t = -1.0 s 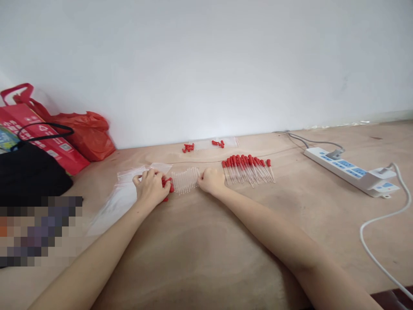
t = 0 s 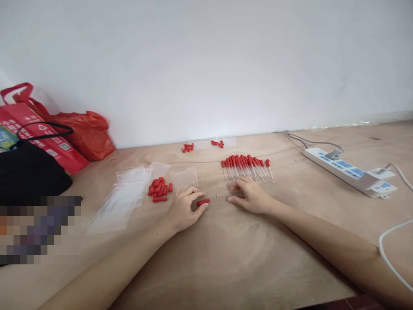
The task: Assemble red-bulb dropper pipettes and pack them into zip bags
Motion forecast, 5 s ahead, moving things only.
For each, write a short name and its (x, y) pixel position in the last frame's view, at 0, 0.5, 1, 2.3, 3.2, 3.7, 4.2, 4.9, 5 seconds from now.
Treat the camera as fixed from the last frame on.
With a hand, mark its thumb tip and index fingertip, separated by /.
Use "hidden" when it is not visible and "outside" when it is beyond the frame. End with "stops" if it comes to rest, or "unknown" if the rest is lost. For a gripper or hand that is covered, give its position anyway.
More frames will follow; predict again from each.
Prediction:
red rubber bulb: (203, 202) (205, 198) (207, 203) (206, 208) (222, 158) (224, 161) hidden hidden hidden
clear glass pipette tube: (225, 195) (221, 196) (219, 201) (218, 205) (227, 167) hidden hidden hidden hidden
left hand: (205, 202)/(206, 198) (206, 199)/(208, 198) (209, 202)/(212, 206) (210, 208)/(211, 210) (200, 199)/(201, 193) (200, 199)/(200, 200) (171, 178)/(170, 179) (163, 177)/(160, 180) (168, 175)/(165, 178)
right hand: (231, 199)/(234, 194) (227, 195)/(229, 198) (223, 201)/(227, 202) (221, 203)/(223, 207) (229, 170)/(228, 172) (227, 169)/(228, 168) (204, 177)/(206, 178) (199, 176)/(201, 181) (201, 175)/(203, 181)

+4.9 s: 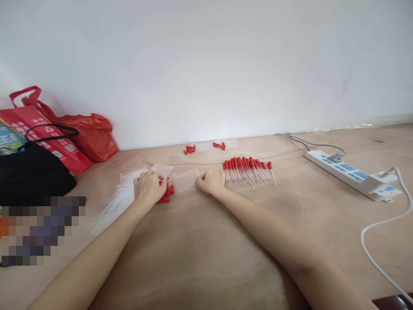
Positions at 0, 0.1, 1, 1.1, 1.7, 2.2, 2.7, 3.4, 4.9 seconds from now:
red rubber bulb: (167, 181) (170, 176) (209, 199) (209, 198) (211, 205) (210, 207) (209, 209) (209, 203) hidden
clear glass pipette tube: (198, 176) (200, 175) (222, 197) (222, 196) (222, 203) (222, 204) (222, 206) (220, 202) hidden
left hand: (166, 178)/(163, 181) (171, 177)/(168, 180) (209, 199)/(212, 202) (209, 199)/(212, 201) (213, 205)/(214, 208) (214, 207)/(214, 209) (215, 209)/(215, 211) (212, 204)/(213, 205) unknown
right hand: (201, 177)/(204, 183) (203, 177)/(205, 182) (233, 198)/(223, 196) (233, 197)/(223, 196) (231, 202)/(223, 201) (230, 203)/(225, 204) (227, 205)/(228, 210) (226, 202)/(224, 209) (204, 178)/(206, 181)

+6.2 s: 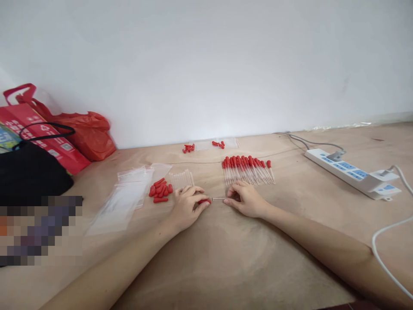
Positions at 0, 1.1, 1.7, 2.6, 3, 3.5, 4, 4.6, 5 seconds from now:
red rubber bulb: (205, 201) (209, 202) (209, 205) (217, 171) (219, 163) stops
clear glass pipette tube: (221, 199) (220, 201) (219, 204) (224, 179) (222, 178) (220, 177) stops
red rubber bulb: hidden hidden hidden hidden hidden (155, 180) (176, 187) (205, 197) (208, 199)
clear glass pipette tube: hidden hidden hidden hidden hidden (191, 180) (190, 177) (230, 189) (221, 197)
left hand: (208, 203)/(209, 201) (209, 202)/(212, 206) (211, 205)/(212, 208) (198, 193)/(195, 180) (189, 190)/(181, 181) unknown
right hand: (226, 201)/(230, 198) (223, 200)/(227, 202) (223, 201)/(225, 206) (224, 184)/(222, 182) (219, 173)/(220, 169) (200, 177)/(203, 179) (192, 181)/(194, 182) (236, 193)/(228, 190) (230, 199)/(224, 198)

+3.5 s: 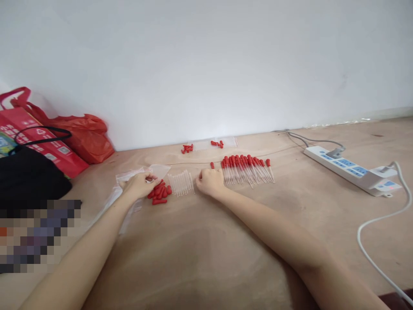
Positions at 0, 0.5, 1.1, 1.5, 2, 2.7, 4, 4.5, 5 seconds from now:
red rubber bulb: (154, 182) (171, 188) (204, 199) (208, 200) (210, 204) (209, 206) (217, 169) (216, 164) (217, 165)
clear glass pipette tube: (190, 181) (189, 178) (229, 190) (221, 198) (221, 202) (221, 204) (225, 176) (222, 176) (218, 177)
red rubber bulb: hidden hidden (159, 185) (159, 185) (159, 185) (159, 185) hidden (154, 183) (168, 181)
right hand: (199, 178)/(202, 179) (191, 182)/(194, 182) (236, 193)/(227, 191) (230, 200)/(223, 198) (229, 202)/(221, 201) (227, 204)/(224, 206) (225, 180)/(223, 179) (217, 173)/(219, 170) (190, 179)/(193, 181)

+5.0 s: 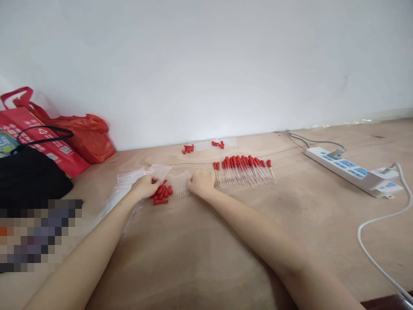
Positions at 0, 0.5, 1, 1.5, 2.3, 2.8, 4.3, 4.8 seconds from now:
red rubber bulb: (170, 181) (186, 180) (210, 200) (211, 202) (211, 208) (211, 210) hidden hidden
clear glass pipette tube: hidden (199, 169) (226, 196) (223, 199) (223, 204) (223, 206) hidden hidden
right hand: (191, 179)/(194, 181) (208, 176)/(209, 176) (245, 196)/(232, 196) (237, 199)/(228, 198) (237, 203)/(228, 206) (232, 206)/(228, 209) (191, 179)/(195, 181) (187, 180)/(192, 180)

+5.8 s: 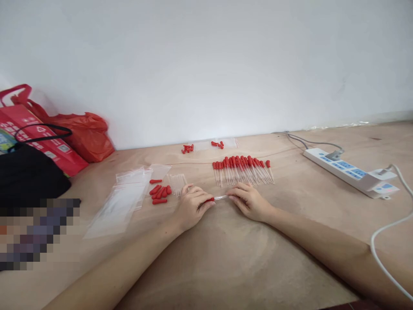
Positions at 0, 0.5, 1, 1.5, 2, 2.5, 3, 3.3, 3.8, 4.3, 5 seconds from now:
red rubber bulb: (210, 200) (212, 203) (211, 206) (211, 204) (226, 160) hidden hidden hidden hidden hidden hidden
red rubber bulb: (156, 182) (156, 182) (156, 182) (156, 182) (156, 182) (157, 180) (162, 168) (191, 182) (209, 195) (211, 200) (212, 203)
clear glass pipette tube: hidden hidden hidden hidden (187, 184) (187, 184) (187, 181) (207, 174) (220, 194) (219, 200) (219, 203)
left hand: (215, 202)/(215, 201) (214, 204)/(214, 206) (215, 206)/(214, 209) (214, 204)/(213, 206) (160, 176)/(161, 178) (158, 181)/(158, 181) (164, 171)/(164, 169) (194, 183)/(195, 182) (210, 197)/(212, 198) (211, 200)/(213, 204) (214, 204)/(214, 207)
right hand: (232, 198)/(226, 197) (231, 200)/(225, 201) (228, 203)/(226, 206) (224, 205)/(225, 208) (226, 168)/(225, 164) (208, 174)/(208, 173) (192, 182)/(193, 177) (217, 185)/(212, 181) (229, 197)/(222, 195) (228, 200)/(221, 200) (223, 203)/(224, 206)

